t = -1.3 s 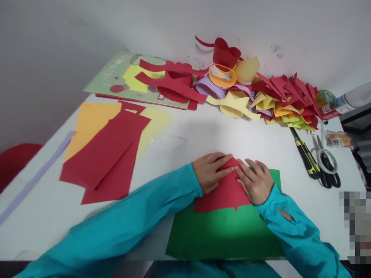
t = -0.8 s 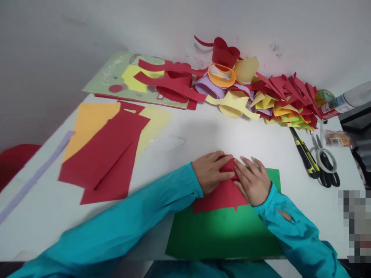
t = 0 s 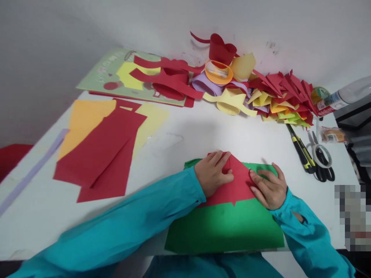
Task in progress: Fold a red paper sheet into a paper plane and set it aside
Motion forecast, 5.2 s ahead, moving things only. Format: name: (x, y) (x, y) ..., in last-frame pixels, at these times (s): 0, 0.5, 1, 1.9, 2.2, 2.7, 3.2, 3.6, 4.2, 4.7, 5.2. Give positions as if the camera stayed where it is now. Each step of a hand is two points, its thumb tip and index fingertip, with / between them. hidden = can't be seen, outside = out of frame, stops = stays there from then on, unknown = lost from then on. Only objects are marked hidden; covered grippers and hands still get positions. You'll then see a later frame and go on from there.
red folded paper sheet: (235, 185) (236, 184) (233, 185) (231, 184) (233, 184) (233, 185) (229, 184) (224, 181) (223, 181) (224, 182) (221, 184)
left hand: (226, 174)/(231, 173) (225, 174)/(230, 173) (228, 173)/(232, 171) (228, 172)/(232, 172) (230, 171)/(234, 170) (234, 172)/(235, 171) (220, 169)/(228, 164) (216, 160)/(214, 151) (216, 158)/(210, 151) (221, 164)/(219, 152) (219, 164)/(215, 146)
right hand: (253, 186)/(249, 173) (263, 195)/(260, 187) (242, 181)/(238, 169) (236, 166)/(232, 164) (236, 165)/(234, 161) (239, 168)/(236, 165) (233, 167)/(230, 163) (231, 168)/(229, 164) (231, 168)/(229, 164) (231, 168)/(229, 163) (223, 186)/(222, 167)

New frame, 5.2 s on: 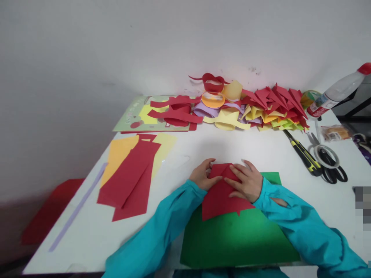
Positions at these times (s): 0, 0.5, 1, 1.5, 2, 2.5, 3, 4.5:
red folded paper sheet: (225, 195) (233, 198) (235, 194) (234, 194) (234, 195) (234, 195) (234, 195) (238, 178)
left hand: (221, 176)/(217, 160) (230, 191)/(239, 176) (225, 188)/(235, 180) (227, 183)/(232, 179) (227, 184)/(234, 180) (227, 183)/(233, 180) (229, 182)/(233, 180) (234, 176)/(235, 163)
right hand: (228, 197)/(224, 178) (228, 192)/(231, 182) (237, 179)/(233, 177) (237, 179)/(234, 178) (237, 179)/(234, 178) (236, 180)/(233, 179) (239, 173)/(227, 164) (236, 161)/(229, 156)

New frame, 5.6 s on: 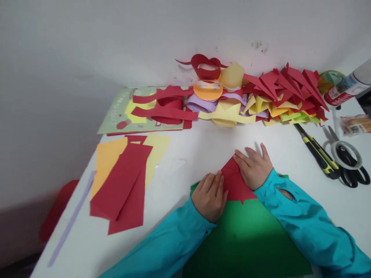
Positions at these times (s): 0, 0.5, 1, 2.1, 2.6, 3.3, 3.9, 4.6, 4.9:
red folded paper sheet: (236, 182) (236, 172) (235, 173) (244, 174) (244, 174) (240, 172) (236, 173) (235, 172) (239, 172)
left hand: (227, 189)/(226, 178) (223, 182)/(227, 170) (214, 190)/(218, 181) (242, 183)/(242, 165) (243, 182)/(243, 163) (235, 185)/(237, 166) (216, 191)/(222, 173) (206, 188)/(210, 174) (233, 183)/(234, 163)
right hand: (240, 164)/(232, 156) (243, 153)/(237, 147) (244, 153)/(237, 147) (244, 157)/(237, 147) stops

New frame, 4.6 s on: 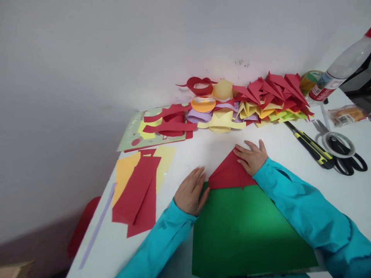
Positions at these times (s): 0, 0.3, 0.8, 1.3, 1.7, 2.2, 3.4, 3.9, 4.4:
left hand: (207, 188)/(209, 174) (231, 181)/(230, 163) (235, 158)/(236, 161) (234, 157)/(237, 152) (234, 157)/(238, 150) (234, 157)/(237, 150) (238, 157)/(238, 151) (237, 159)/(238, 149) (238, 159)/(238, 155)
right hand: (239, 158)/(233, 151) (239, 159)/(233, 151) (241, 163)/(237, 155) (241, 161)/(235, 157) (240, 161)/(238, 159) (239, 160)/(237, 161) (240, 169)/(236, 167) (237, 162)/(237, 155) (238, 163)/(236, 150)

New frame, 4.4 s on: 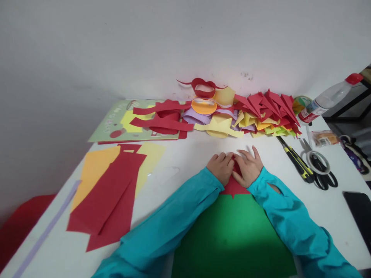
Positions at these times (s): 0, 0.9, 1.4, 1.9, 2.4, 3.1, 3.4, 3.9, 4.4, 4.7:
red folded paper sheet: (233, 181) (240, 179) (234, 180) (238, 179) (239, 179) (236, 179) (232, 184) (233, 195) (229, 197) (226, 196)
left hand: (232, 167)/(232, 162) (232, 166)/(233, 163) (232, 166)/(232, 163) (233, 166)/(233, 162) (232, 166)/(233, 161) (232, 167)/(229, 151) (234, 170)/(230, 163) (240, 180)/(237, 177) (237, 180)/(236, 175) (233, 177)/(234, 172)
right hand: (232, 171)/(232, 157) (257, 198)/(256, 183) (234, 188)/(234, 177) (256, 190)/(252, 181) (263, 181)/(261, 185) (234, 158)/(237, 156) (229, 161)/(229, 157) (229, 159)/(239, 167) (231, 161)/(242, 168) (230, 161)/(244, 170)

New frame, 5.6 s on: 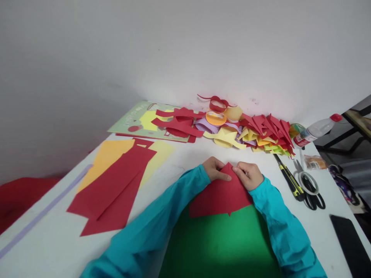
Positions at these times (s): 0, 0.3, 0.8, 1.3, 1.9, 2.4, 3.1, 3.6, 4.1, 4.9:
red folded paper sheet: (224, 195) (222, 193) (219, 188) (214, 181) (216, 182) (222, 193) (224, 194) (226, 194) (228, 197) (232, 196)
left hand: (232, 180)/(232, 176) (230, 177)/(230, 173) (227, 172)/(226, 168) (218, 163)/(217, 158) (220, 166)/(219, 162) (232, 179)/(229, 178) (235, 169)/(229, 170) (236, 167)/(229, 173) (234, 167)/(224, 177) (239, 177)/(230, 180)
right hand: (233, 168)/(241, 177) (234, 168)/(245, 177) (233, 169)/(246, 179) (237, 168)/(251, 178) (239, 171)/(247, 181) (225, 185)/(227, 184) (225, 188)/(227, 188) (227, 189)/(228, 186) (231, 185)/(231, 185) (234, 171)/(239, 178)

